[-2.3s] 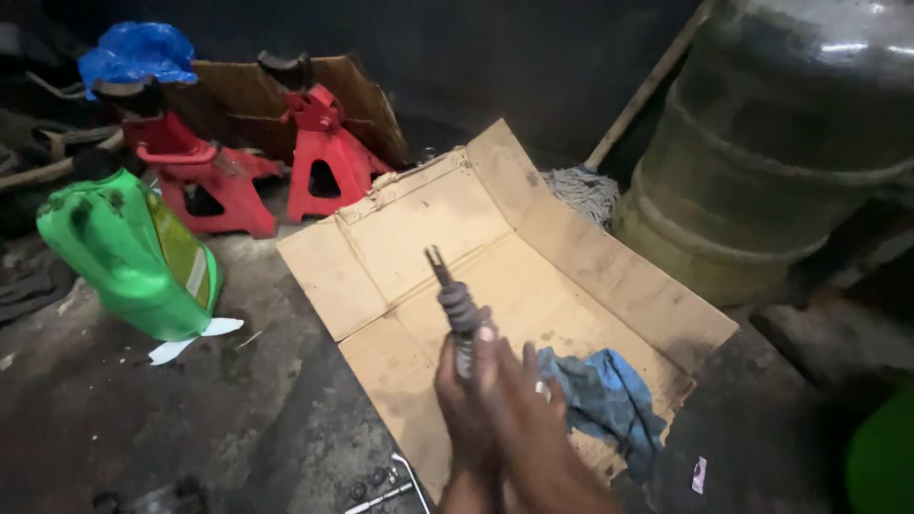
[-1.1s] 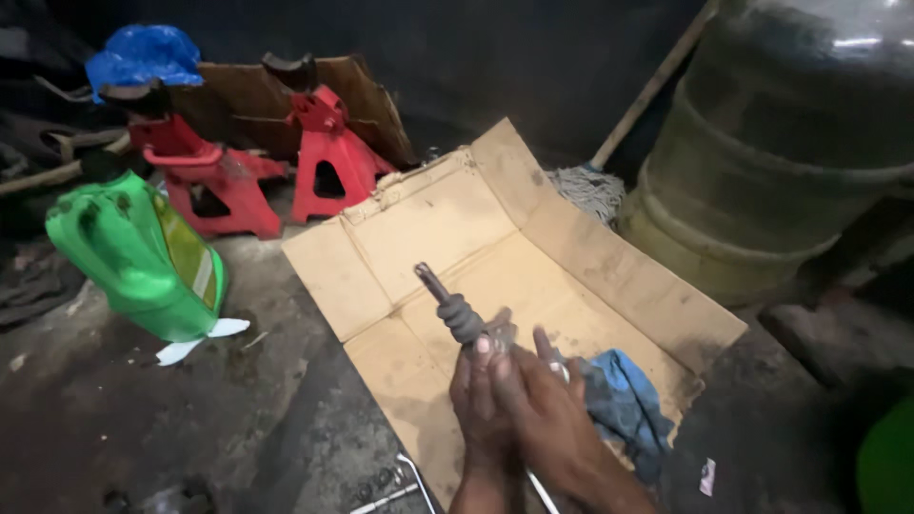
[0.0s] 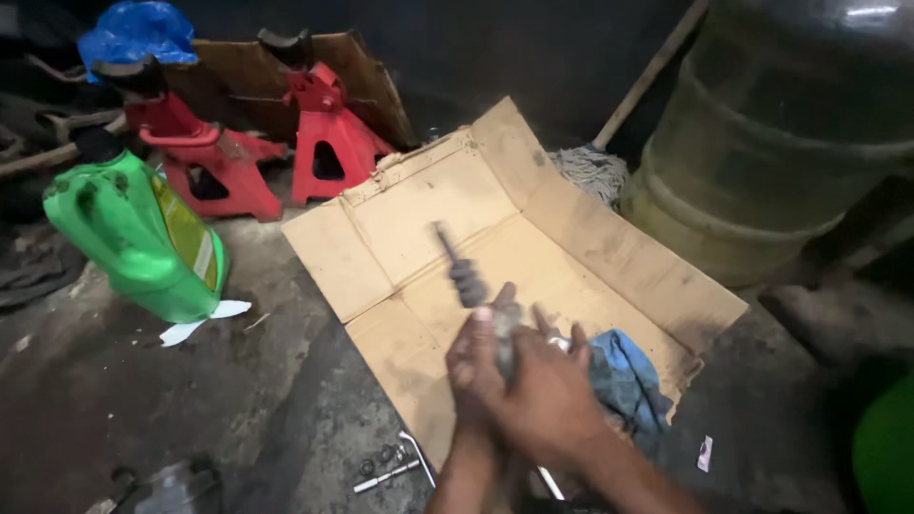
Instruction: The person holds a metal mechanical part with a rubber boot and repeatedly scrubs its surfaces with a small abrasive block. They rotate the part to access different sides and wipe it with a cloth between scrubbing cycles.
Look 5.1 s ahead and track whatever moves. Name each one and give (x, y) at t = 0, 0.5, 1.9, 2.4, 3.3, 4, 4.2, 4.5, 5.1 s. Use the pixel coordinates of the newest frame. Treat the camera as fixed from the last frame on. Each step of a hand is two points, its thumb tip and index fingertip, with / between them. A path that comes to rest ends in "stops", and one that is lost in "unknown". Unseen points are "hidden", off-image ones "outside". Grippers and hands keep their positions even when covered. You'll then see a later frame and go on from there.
metal master cylinder with rubber boot: (500, 336) (486, 340) (502, 363) (509, 359) (436, 342) (437, 342) (432, 337) stops
blue cloth rag: (626, 383) (626, 383) (626, 383) (626, 383) (626, 383) (626, 383) (626, 383) (581, 378) (593, 377)
left hand: (473, 317)/(503, 299) (459, 310)/(504, 299) (486, 307)/(507, 306) (495, 304)/(516, 304) (371, 298)/(419, 292) (375, 293)/(432, 301) (372, 294)/(433, 301) (367, 292)/(423, 300) (365, 295)/(413, 299)
right hand: (474, 410)/(492, 332) (483, 387)/(514, 346) (510, 464)/(520, 358) (494, 443)/(525, 380) (549, 378)/(525, 371) (681, 466)/(686, 458) (657, 430)/(677, 439) (610, 349)/(606, 326) (614, 422)/(592, 375)

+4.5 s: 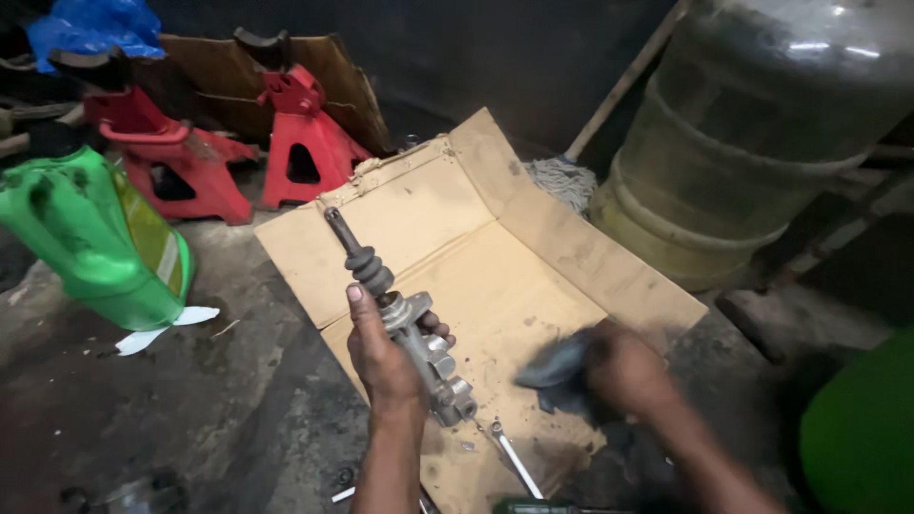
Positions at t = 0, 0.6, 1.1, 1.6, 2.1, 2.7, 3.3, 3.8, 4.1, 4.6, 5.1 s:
metal master cylinder with rubber boot: (411, 340) (411, 335) (422, 343) (431, 348) (444, 343) (455, 346) stops
blue cloth rag: (568, 371) (573, 374) (550, 386) (599, 381) (607, 380) stops
left hand: (348, 289)/(404, 298) (346, 292)/(395, 297) (366, 293)/(413, 302) (374, 294)/(429, 308) (370, 300)/(447, 301) (391, 290)/(459, 304) (395, 286)/(467, 306) (387, 278)/(468, 304) (387, 280)/(466, 303) (380, 279)/(469, 309) (381, 286)/(455, 300)
right hand: (585, 348)/(581, 327) (587, 420)/(567, 374) (557, 391)/(568, 387) (515, 360)/(546, 355) (549, 285)/(551, 287) (497, 373)/(483, 352) (492, 379)/(484, 366) (488, 380)/(485, 368) (486, 378)/(485, 363) (486, 381)/(483, 365) (489, 374)/(481, 349)

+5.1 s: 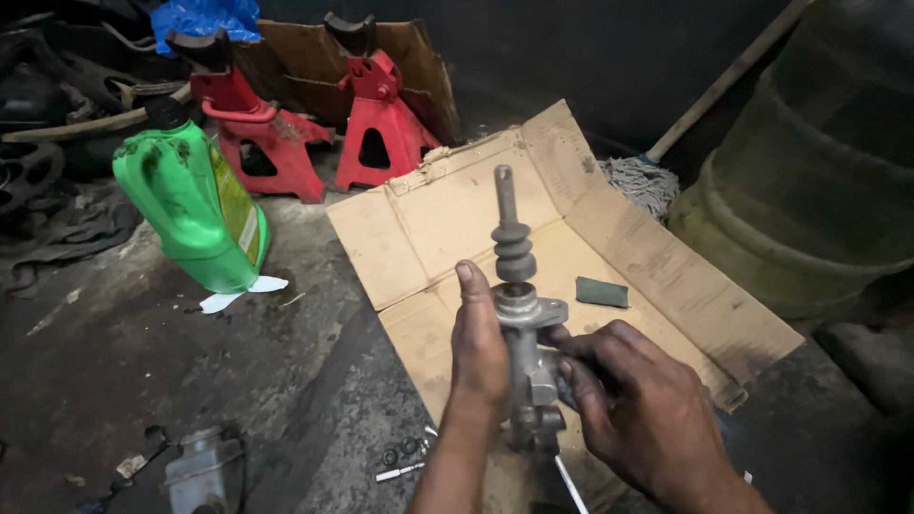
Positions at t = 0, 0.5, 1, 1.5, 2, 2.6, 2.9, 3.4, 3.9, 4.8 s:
metal master cylinder with rubber boot: (523, 343) (534, 340) (520, 343) (527, 343) (523, 342) (522, 338) (522, 338) (517, 343) (497, 338) (526, 349)
blue cloth rag: (725, 425) (725, 425) (725, 425) (725, 425) (725, 425) (725, 425) (725, 425) (725, 425) (609, 382) (587, 363)
left hand: (457, 272)/(528, 294) (456, 284)/(534, 285) (440, 279)/(518, 281) (450, 284)/(531, 284) (444, 286)/(522, 285) (443, 283)/(521, 279) (449, 287)/(516, 283) (440, 282)/(518, 280) (424, 286)/(491, 283) (453, 296)/(509, 260)
right hand: (563, 374)/(557, 347) (569, 368)/(567, 339) (585, 357)/(565, 324) (568, 373)/(560, 339) (563, 378)/(545, 349) (574, 363)/(571, 345) (579, 352)/(569, 346) (584, 358)/(582, 339) (621, 387)/(624, 375) (580, 370)/(561, 366)

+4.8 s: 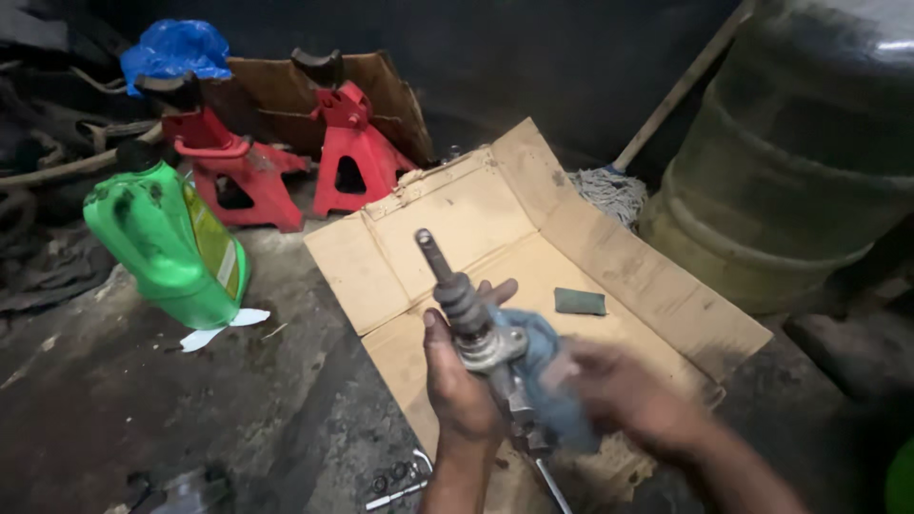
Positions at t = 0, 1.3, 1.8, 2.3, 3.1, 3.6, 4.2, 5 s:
metal master cylinder with rubber boot: (497, 368) (469, 370) (453, 362) (485, 349) (502, 352) (506, 368) (509, 370) (453, 335)
blue cloth rag: (550, 378) (570, 427) (503, 434) (514, 363) (588, 406) (671, 374) stops
left hand: (422, 321)/(476, 283) (406, 325)/(457, 331) (384, 325)/(419, 301) (443, 298)/(476, 298) (489, 299)/(480, 317) (505, 316)/(494, 331) (507, 321)/(498, 337) (414, 291)/(445, 303)
right hand: (551, 385)/(534, 382) (572, 408)/(573, 409) (514, 456)/(496, 434) (548, 409)/(533, 344) (595, 358)/(587, 318) (556, 385)/(542, 362) (559, 376)/(548, 356) (564, 328)/(569, 293)

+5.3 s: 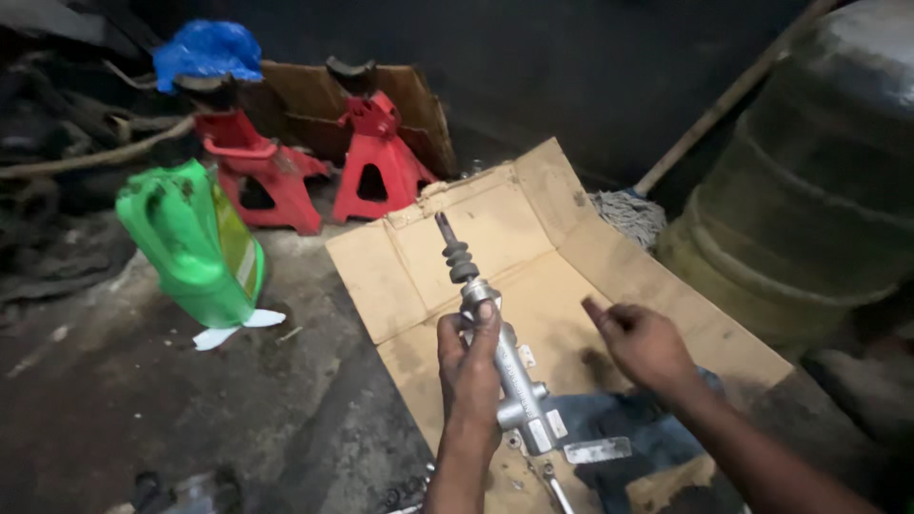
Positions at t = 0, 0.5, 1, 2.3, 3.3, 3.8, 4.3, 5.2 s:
metal master cylinder with rubber boot: (506, 357) (549, 386) (554, 390) (556, 382) (555, 384) (559, 394) (556, 378) (519, 364)
green and red-brown abrasive block: (594, 310) (582, 378) (589, 381) (590, 359) (592, 370) (585, 362) (596, 367) (633, 364)
left hand: (489, 306)/(488, 323) (539, 328)/(531, 347) (542, 329)/(533, 351) (533, 331)/(533, 348) (533, 328)/(533, 344) (537, 335)/(543, 349) (531, 331)/(539, 346) (485, 329)/(499, 339)
right hand: (592, 326)/(605, 337) (582, 389)/(599, 356) (580, 395)/(564, 382) (569, 373)/(562, 384) (578, 375)/(568, 372) (576, 364)/(571, 369) (577, 381)/(564, 386) (598, 451)/(602, 426)

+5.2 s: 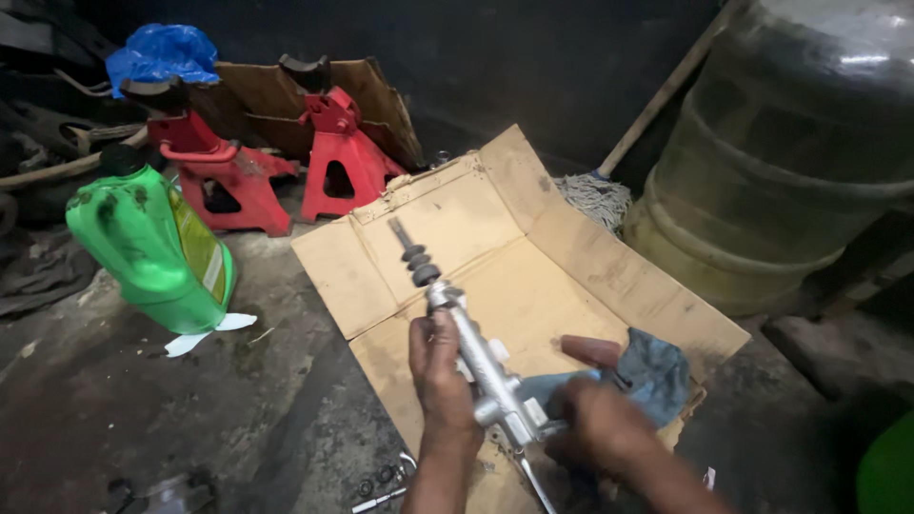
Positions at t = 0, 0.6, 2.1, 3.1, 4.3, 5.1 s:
metal master cylinder with rubber boot: (476, 354) (475, 353) (497, 366) (507, 374) (507, 373) (500, 369)
small dark sandpaper piece: hidden hidden (527, 368) (533, 368) (542, 383) hidden
left hand: (439, 321)/(456, 331) (431, 316)/(453, 323) (470, 323)/(479, 329) (487, 327)/(488, 343) (489, 320)/(489, 342) (476, 332)/(487, 338)
right hand: (562, 435)/(567, 410) (601, 466)/(582, 433) (554, 400)/(536, 350) (556, 394)/(534, 348) (572, 393)/(544, 360) (584, 339)/(593, 334)

